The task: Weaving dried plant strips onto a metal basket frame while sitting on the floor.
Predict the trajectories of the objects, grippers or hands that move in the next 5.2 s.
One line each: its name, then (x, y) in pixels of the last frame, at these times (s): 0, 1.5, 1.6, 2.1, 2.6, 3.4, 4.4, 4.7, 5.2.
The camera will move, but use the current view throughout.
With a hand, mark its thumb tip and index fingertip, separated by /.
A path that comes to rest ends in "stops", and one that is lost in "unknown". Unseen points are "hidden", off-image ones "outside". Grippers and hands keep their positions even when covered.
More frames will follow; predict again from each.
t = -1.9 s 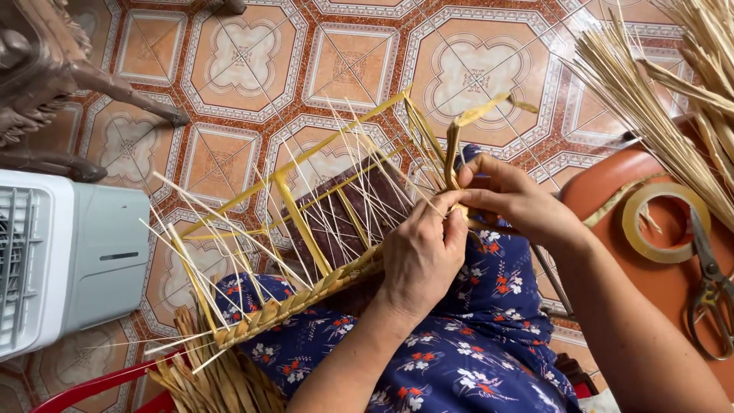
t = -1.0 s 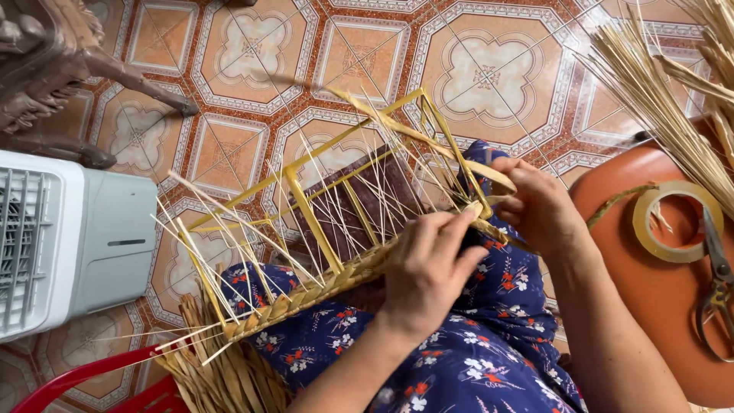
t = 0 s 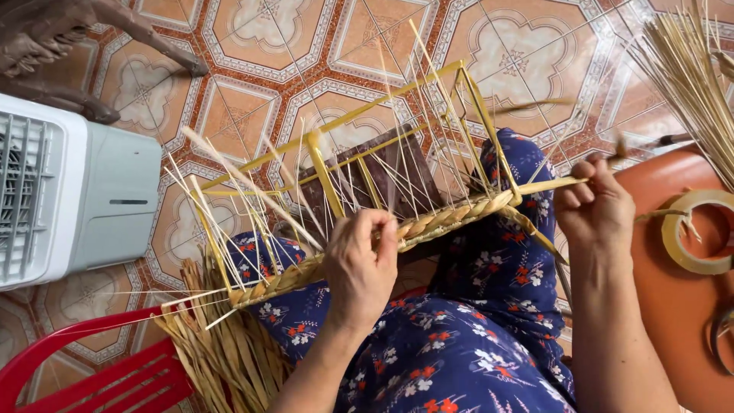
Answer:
yellow metal basket frame with woven base: (350, 193) (352, 193) (356, 191) (356, 191) (353, 193) (367, 196) (366, 194) (359, 197) (338, 191)
left hand: (396, 225)/(389, 229) (480, 263)/(500, 211) (459, 223)/(504, 200) (477, 227)/(495, 197) (426, 268)/(440, 253) (527, 209)/(520, 202) (520, 191)/(519, 193) (503, 185)/(509, 176) (494, 151)/(482, 142)
right hand: (605, 160)/(597, 160) (628, 175)/(619, 173) (628, 176)/(620, 174) (632, 181)/(624, 179) (636, 181)/(604, 183) (544, 223)/(537, 208) (550, 204)/(543, 186) (537, 186)/(530, 179) (543, 190)/(541, 180)

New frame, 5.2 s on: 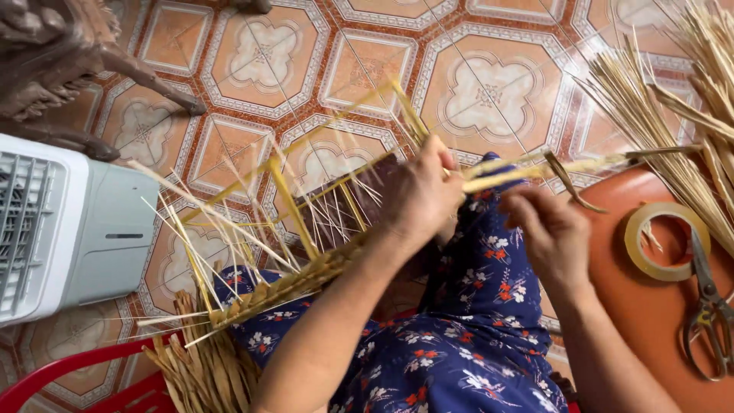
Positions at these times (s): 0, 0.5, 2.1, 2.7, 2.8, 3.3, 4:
yellow metal basket frame with woven base: (315, 212) (288, 247) (355, 383) (362, 365) (353, 380) (344, 404) (345, 405)
left hand: (458, 170)/(446, 163) (154, 330)/(108, 320) outside outside outside outside outside
right hand: (506, 204)/(504, 196) (462, 188)/(417, 165) (588, 403)/(555, 384) (415, 398)/(409, 396) outside outside outside

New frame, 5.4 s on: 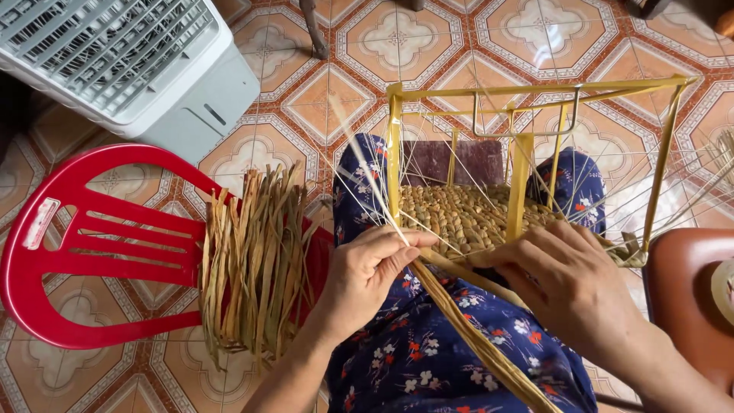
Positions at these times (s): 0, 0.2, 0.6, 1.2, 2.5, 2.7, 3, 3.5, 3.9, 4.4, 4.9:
left hand: (420, 253)/(430, 241) (422, 250)/(432, 239) (419, 249)/(431, 236) (425, 266)/(428, 249) (427, 266)/(428, 255) (431, 267)/(428, 261) (426, 257)/(428, 248) (453, 265)/(454, 255) (434, 248)/(441, 253) (470, 268)/(445, 251) (455, 268)/(448, 259)
right hand: (497, 275)/(492, 258) (464, 350)/(442, 317) (470, 305)/(467, 272) (520, 303)/(498, 290) (444, 268)/(442, 244) (467, 271)/(468, 232) (468, 321)/(446, 304) (525, 232)/(514, 180) (507, 301)/(495, 272) (480, 333)/(484, 303) (544, 283)/(538, 261)

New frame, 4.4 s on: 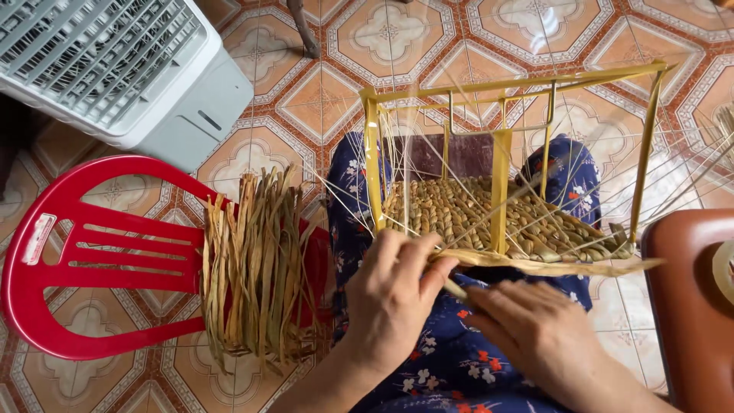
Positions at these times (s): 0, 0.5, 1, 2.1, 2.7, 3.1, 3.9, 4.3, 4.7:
dried plant strip: hidden hidden hidden hidden hidden hidden (191, 248) (185, 265) (210, 285)
left hand: (456, 259)/(430, 244) (442, 261)/(435, 252) (431, 266)/(423, 254) (443, 218)/(448, 210) (274, 261)/(266, 264) (274, 264)/(270, 266) (155, 278)/(149, 273) (156, 282)/(150, 275) (183, 295)/(181, 286)
right hand: (473, 324)/(474, 293) (526, 269)/(517, 247) (446, 258)/(449, 249) (525, 266)/(543, 258) unknown

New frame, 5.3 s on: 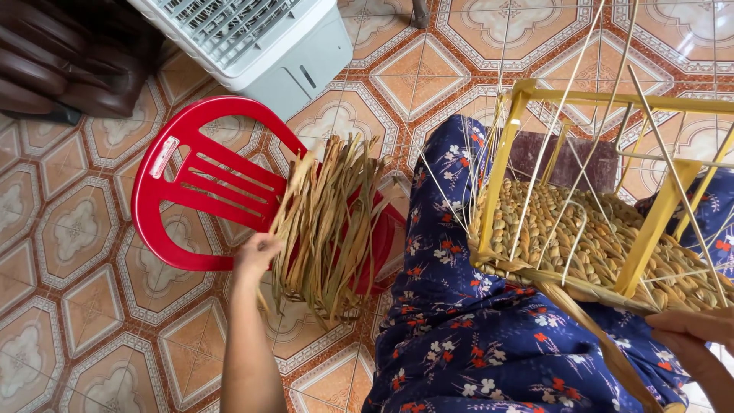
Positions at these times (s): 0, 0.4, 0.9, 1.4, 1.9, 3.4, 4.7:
yellow metal basket frame with woven base: (614, 206) (609, 199) (609, 207) (643, 213) (686, 230) (684, 239) (688, 242)
dried plant strip: (281, 218) (285, 227) (291, 225) (282, 213) outside (628, 374) outside
left hand: (281, 245)/(273, 240) (292, 241)/(293, 242) (297, 239)/(296, 239) (279, 245)/(284, 245) (568, 333)/(577, 303) (599, 305)/(593, 293) (596, 318)/(613, 315)
right hand: (664, 340)/(658, 321) (661, 338)/(656, 318) (662, 334)/(656, 314) (582, 377)/(588, 315) outside outside/(659, 402) (614, 338)/(620, 297)

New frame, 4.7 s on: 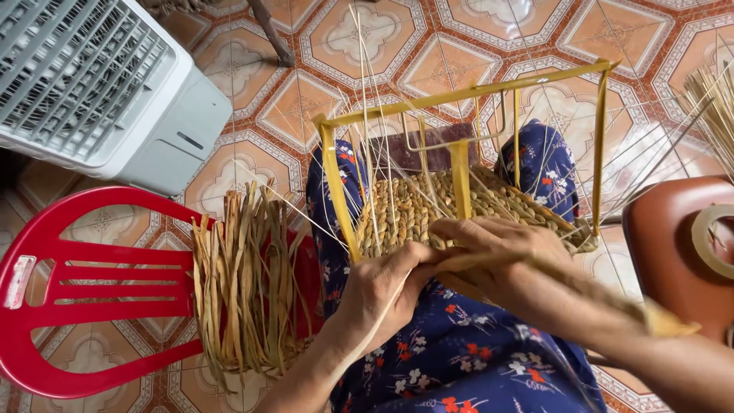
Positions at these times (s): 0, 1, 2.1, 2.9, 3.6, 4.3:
yellow metal basket frame with woven base: (461, 178) (455, 180) (457, 187) stops
dried plant strip: (550, 273) (607, 239) (567, 256) (523, 120) (438, 105) (384, 162)
left hand: (430, 264)/(433, 256) (450, 256)/(448, 253) (465, 276)/(459, 262) (446, 251)/(440, 242) (455, 273)/(439, 246) (452, 262)/(453, 232)
right hand: (445, 275)/(435, 240) (490, 265)/(491, 220) (544, 289)/(538, 250) (448, 247)/(447, 214) (487, 234)/(479, 230) (497, 239)/(480, 204)

